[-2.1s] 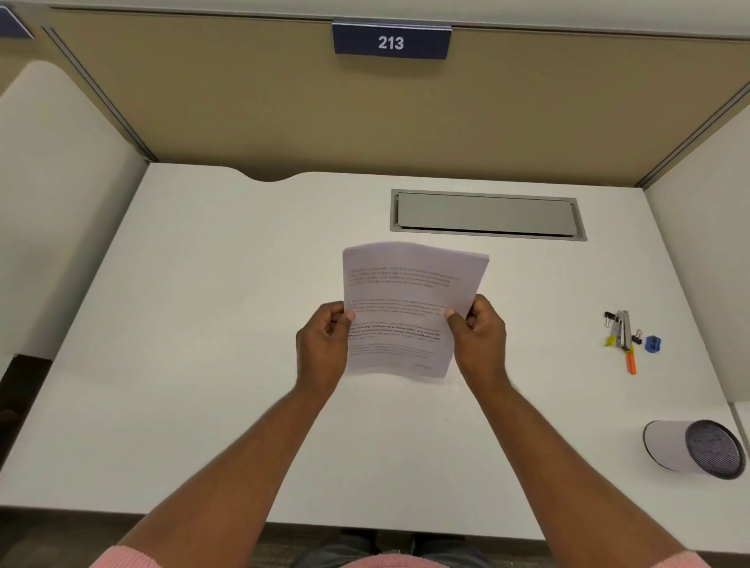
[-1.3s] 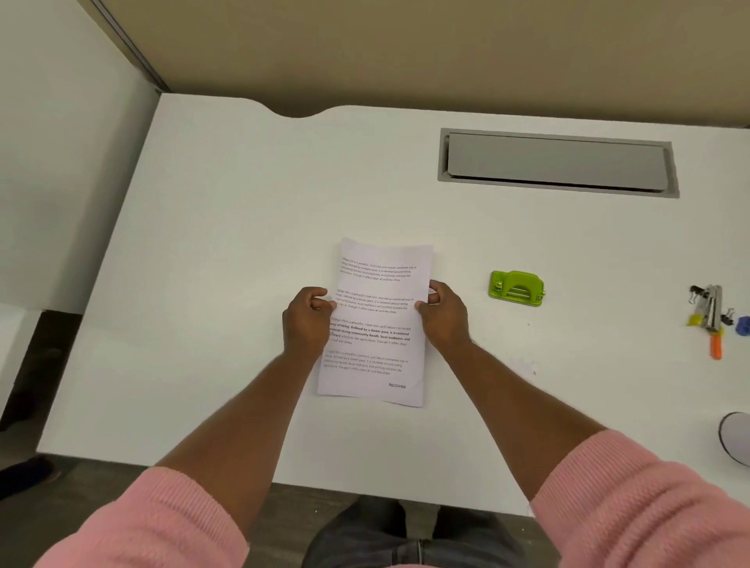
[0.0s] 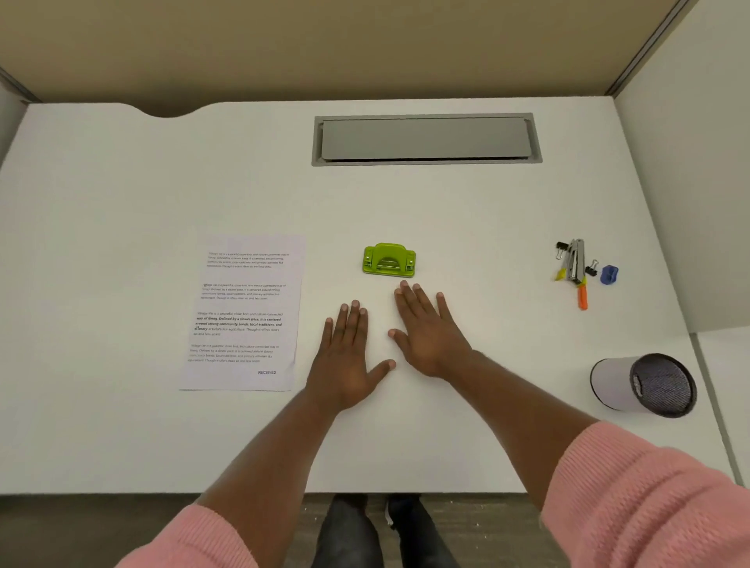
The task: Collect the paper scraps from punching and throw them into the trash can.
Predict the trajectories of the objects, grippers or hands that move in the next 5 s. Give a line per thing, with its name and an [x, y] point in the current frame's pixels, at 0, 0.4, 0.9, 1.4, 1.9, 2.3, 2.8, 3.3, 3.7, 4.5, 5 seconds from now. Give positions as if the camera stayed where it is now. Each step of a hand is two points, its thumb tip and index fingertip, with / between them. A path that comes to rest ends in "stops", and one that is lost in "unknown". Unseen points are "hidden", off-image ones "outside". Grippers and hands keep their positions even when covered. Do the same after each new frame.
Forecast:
tiny white paper scraps: [414, 345] [414, 345] [414, 345] [414, 345] [414, 345] [414, 345] hidden hidden hidden [445, 359] [444, 358]
left hand: [391, 359]/[362, 309] [402, 381]/[389, 331] [393, 387]/[377, 335] [359, 369]/[350, 329] [351, 370]/[347, 329] [395, 386]/[379, 341] [385, 370]/[387, 336] [385, 368]/[386, 340] [386, 369]/[389, 345] [417, 364]/[420, 358] [421, 359]/[424, 358]
right hand: [395, 329]/[402, 291] [403, 362]/[402, 324] [390, 367]/[400, 325] [374, 377]/[382, 338] [367, 400]/[375, 355] [422, 389]/[448, 347] [425, 373]/[411, 347] [428, 368]/[418, 369] [423, 361]/[410, 359] [452, 368]/[452, 359] [451, 368]/[452, 359]

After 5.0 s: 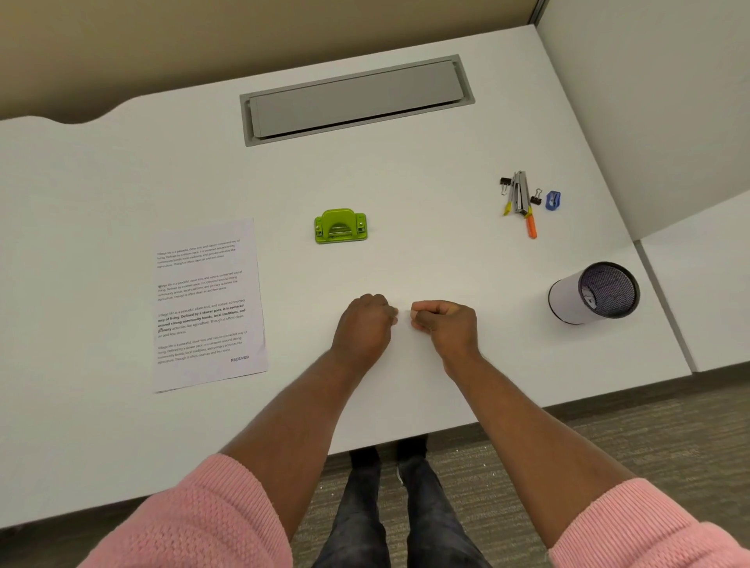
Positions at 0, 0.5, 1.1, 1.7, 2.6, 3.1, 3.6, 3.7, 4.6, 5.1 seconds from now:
left hand: [387, 314]/[391, 314] [385, 311]/[384, 313] [549, 280]/[550, 284] [613, 278]/[623, 280] [593, 287]/[592, 280] [447, 316]/[441, 289] [375, 330]/[370, 311] [377, 324]/[378, 312] [370, 320]/[371, 326] [378, 334]/[383, 331]
right hand: [417, 317]/[415, 308] [427, 311]/[428, 303] [560, 284]/[567, 276] [647, 293]/[627, 279] [619, 283]/[611, 269] [480, 312]/[486, 280] [413, 328]/[414, 309] [411, 322]/[411, 311] [416, 317]/[417, 325] [447, 334]/[452, 340]

